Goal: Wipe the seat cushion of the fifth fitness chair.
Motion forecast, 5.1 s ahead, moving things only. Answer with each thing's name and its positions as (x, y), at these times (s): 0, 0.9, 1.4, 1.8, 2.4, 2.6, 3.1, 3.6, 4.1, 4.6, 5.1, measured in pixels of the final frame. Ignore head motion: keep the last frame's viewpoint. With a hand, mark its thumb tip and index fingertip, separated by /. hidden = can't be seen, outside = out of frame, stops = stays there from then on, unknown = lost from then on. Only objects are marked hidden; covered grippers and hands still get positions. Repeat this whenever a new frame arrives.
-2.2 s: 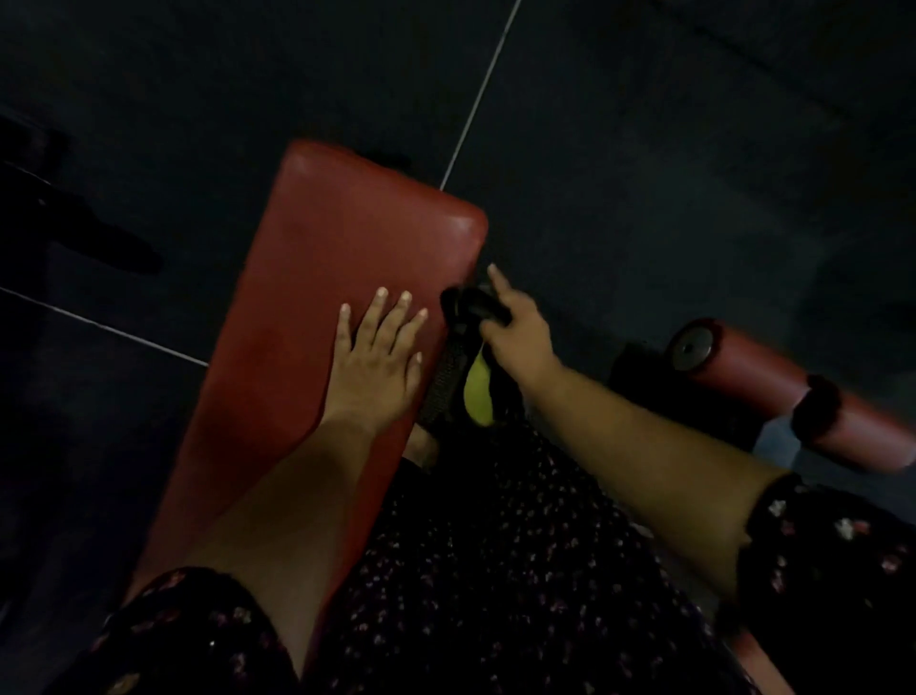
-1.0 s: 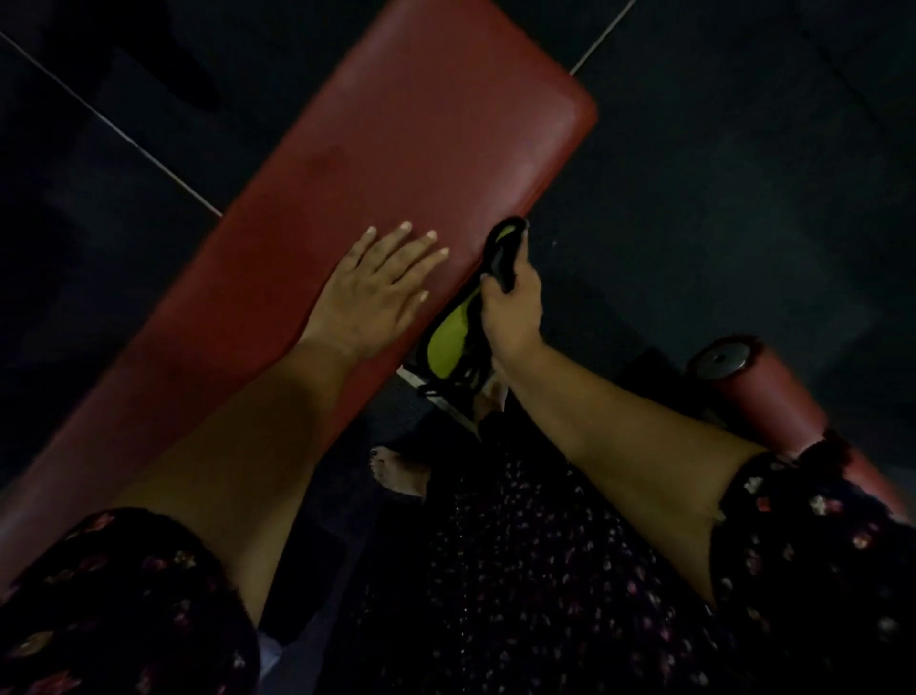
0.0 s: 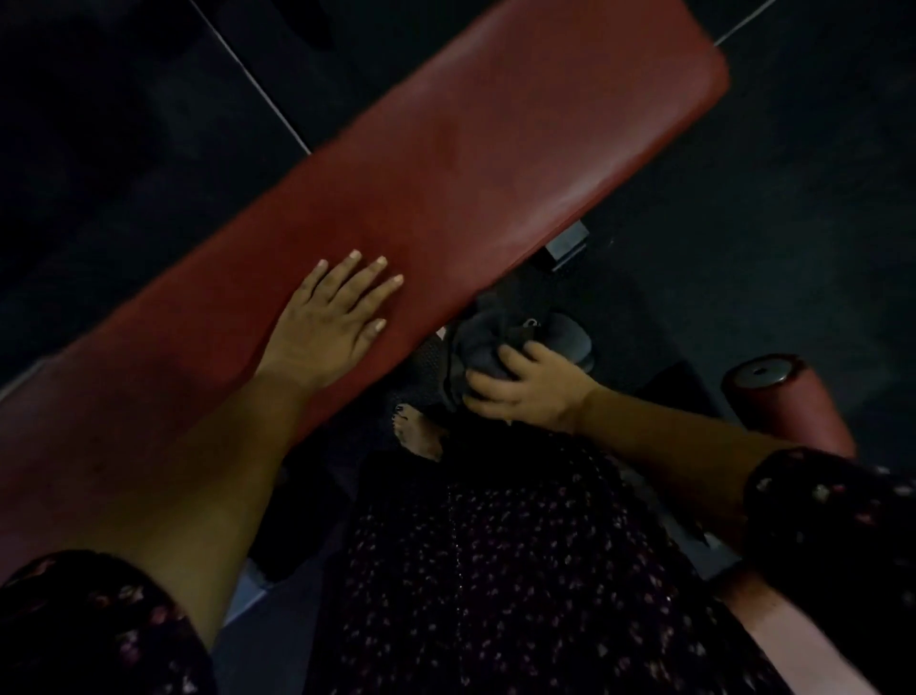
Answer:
dark grey and yellow cloth: (494, 344) (490, 288) (466, 311) (349, 403) (272, 440) (286, 425) (199, 509) (181, 519) outside outside outside
left hand: (378, 314)/(390, 270) (291, 383)/(277, 339) (237, 436)/(171, 427) (194, 465)/(121, 464) (116, 535)/(58, 529) (80, 572)/(20, 581) (77, 585)/(15, 580) (74, 580)/(7, 578) (213, 484)/(180, 460) (185, 499)/(122, 497) (78, 556)/(23, 620)
right hand: (490, 391)/(464, 384) (485, 340)/(446, 349) (458, 374)/(443, 371) (335, 484)/(314, 468) (293, 495)/(278, 496) (319, 460)/(290, 473) (219, 543)/(224, 535) (212, 556)/(192, 564) outside (49, 628)/(87, 637) outside

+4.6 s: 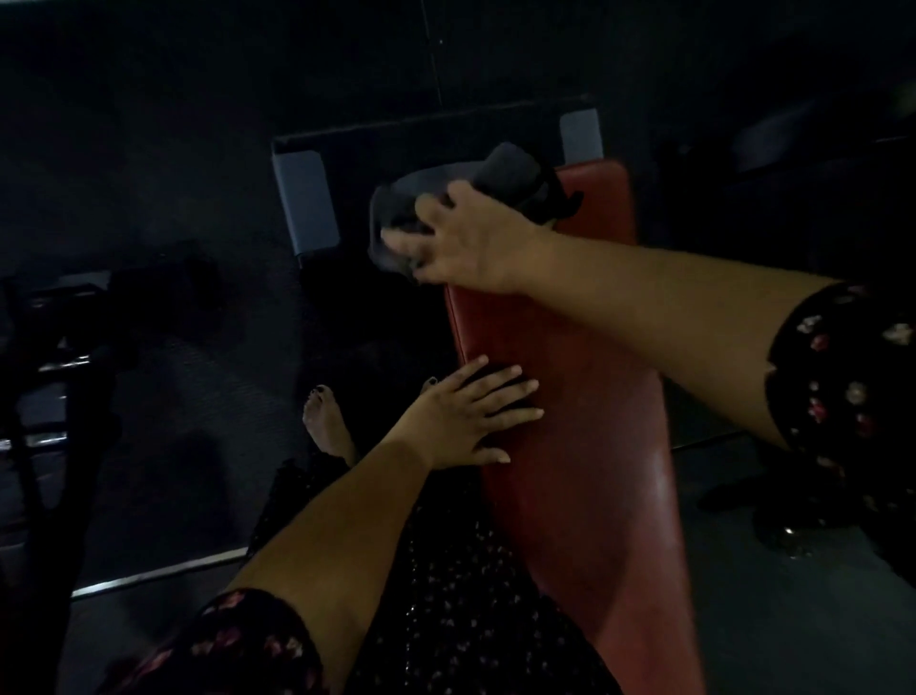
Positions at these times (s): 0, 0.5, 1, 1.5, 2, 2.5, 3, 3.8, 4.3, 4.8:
dark grey and yellow cloth: (465, 186) (507, 163) (567, 159) (635, 178) (666, 282) (654, 351) (688, 411) outside hidden hidden
left hand: (512, 450)/(538, 393) (510, 333)/(482, 261) (504, 307)/(472, 229) (563, 257)/(524, 161) (596, 306)/(602, 172) (581, 278)/(595, 181) (562, 263)/(598, 179) unknown
right hand: (457, 264)/(422, 265) (511, 191)/(471, 159) (549, 184)/(522, 144) (622, 176)/(605, 130) (666, 234)/(659, 195) (647, 311)/(661, 265) (703, 364)/(714, 320) unknown

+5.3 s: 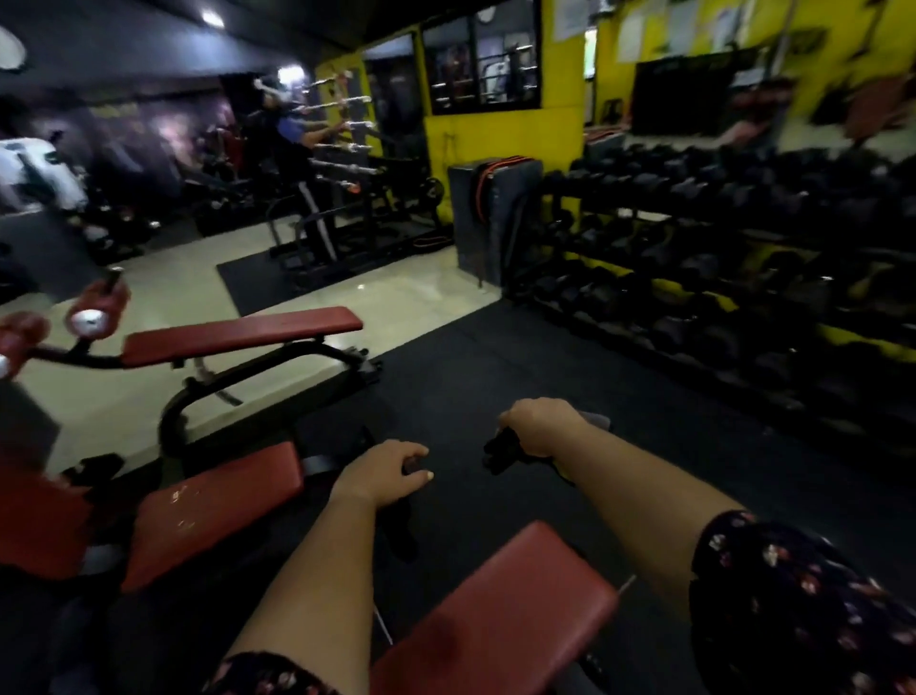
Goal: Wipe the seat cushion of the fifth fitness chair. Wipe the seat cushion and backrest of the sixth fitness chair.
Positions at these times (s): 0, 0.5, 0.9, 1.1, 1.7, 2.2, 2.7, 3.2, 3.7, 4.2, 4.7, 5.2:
dark grey and yellow cloth: (515, 447) (635, 497) (793, 583) (899, 612) outside outside (904, 361) (765, 288) (628, 259) (529, 255) (452, 264) (412, 281)
left hand: (432, 474)/(428, 449) (541, 475)/(549, 449) (673, 520)/(685, 494) (755, 526)/(767, 501) outside outside (833, 352)/(834, 347) (714, 289)/(707, 287) (606, 269)/(594, 268) (513, 270)/(501, 271) (449, 281)/(433, 284) (421, 296)/(405, 304)
right hand: (530, 440)/(510, 429) (639, 499)/(626, 473) (816, 585)/(796, 552) outside/(902, 579) outside outside outside/(912, 350) (774, 272)/(760, 277) (633, 255)/(622, 254) (531, 252)/(520, 253) (453, 257)/(445, 262) (405, 273)/(400, 282)

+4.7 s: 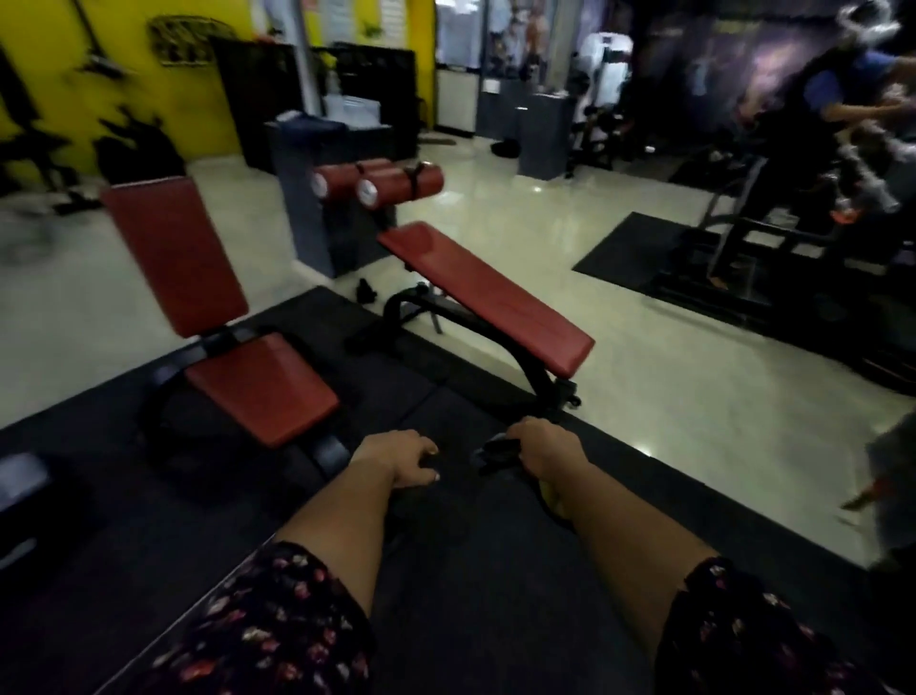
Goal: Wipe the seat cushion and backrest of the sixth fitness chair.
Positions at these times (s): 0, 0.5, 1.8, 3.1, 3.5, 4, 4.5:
dark grey and yellow cloth: (508, 457) (377, 409) (173, 358) (143, 310) (152, 302) (185, 299) (220, 315)
left hand: (437, 474)/(437, 446) (319, 445)/(304, 427) (96, 406)/(94, 394) (129, 300)/(132, 311) (136, 296)/(136, 296) (167, 265)/(182, 283) (171, 307)/(185, 301)
right hand: (520, 449)/(506, 438) (376, 388)/(350, 392) (171, 337)/(153, 336) (152, 286)/(146, 279) (159, 279)/(163, 277) (183, 285)/(200, 273) (220, 307)/(231, 301)

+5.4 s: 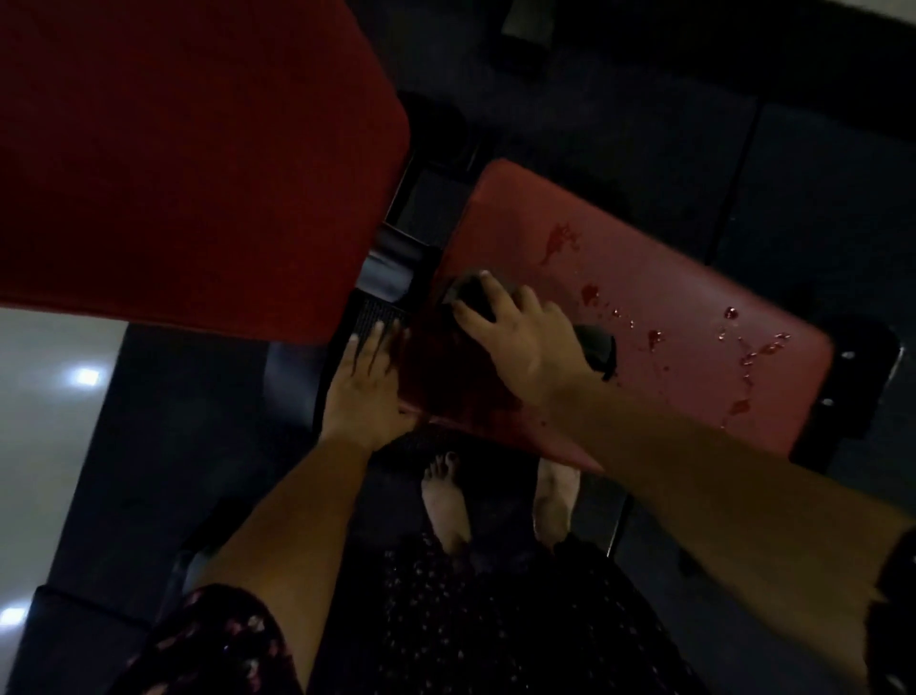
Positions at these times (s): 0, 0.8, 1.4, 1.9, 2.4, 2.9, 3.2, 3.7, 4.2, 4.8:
dark grey and yellow cloth: (522, 322) (483, 388) (523, 244) (564, 183) (564, 194) (534, 300) (516, 416) (561, 416) (605, 264) (608, 342)
left hand: (438, 404)/(400, 327) (382, 333)/(386, 279) (400, 351)/(387, 315) (463, 343)/(454, 300) (460, 334)/(456, 298) (440, 341)/(441, 305) (431, 332)/(441, 306) (481, 322)/(490, 293) (485, 320)/(495, 285) (498, 331)/(514, 305)
right hand: (506, 337)/(457, 291) (449, 433)/(411, 412) (495, 265)/(446, 232) (562, 201)/(534, 159) (562, 209)/(527, 167) (535, 319)/(492, 279) (494, 438)/(454, 406) (538, 453)/(493, 416) (592, 290)/(552, 257) (587, 366)/(578, 302)

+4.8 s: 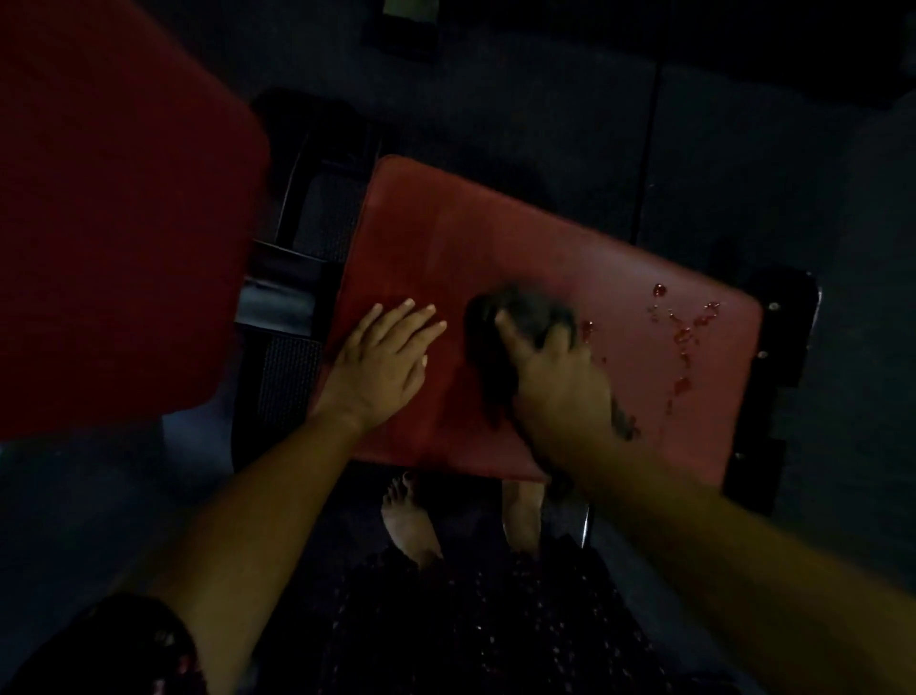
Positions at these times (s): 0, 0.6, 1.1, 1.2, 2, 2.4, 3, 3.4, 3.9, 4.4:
dark grey and yellow cloth: (537, 344) (546, 469) (617, 247) (630, 271) (605, 429) (659, 285) (608, 497) (656, 357) (678, 376) (709, 430)
left hand: (418, 349)/(432, 315) (457, 351)/(463, 314) (477, 353)/(480, 309) (490, 350)/(497, 305) (554, 323)/(561, 273) (555, 326)/(569, 278) (609, 329)/(636, 280) (598, 341)/(612, 285) (604, 348)/(617, 292) (634, 355)/(650, 307)
right hand: (520, 372)/(498, 305) (551, 567)/(506, 476) (618, 252)/(598, 199) (630, 263)/(620, 202) (609, 467)/(597, 404) (660, 275)/(657, 215) (574, 560)/(604, 469) (671, 366)/(663, 308) (662, 405)/(692, 339) (709, 456)/(721, 393)

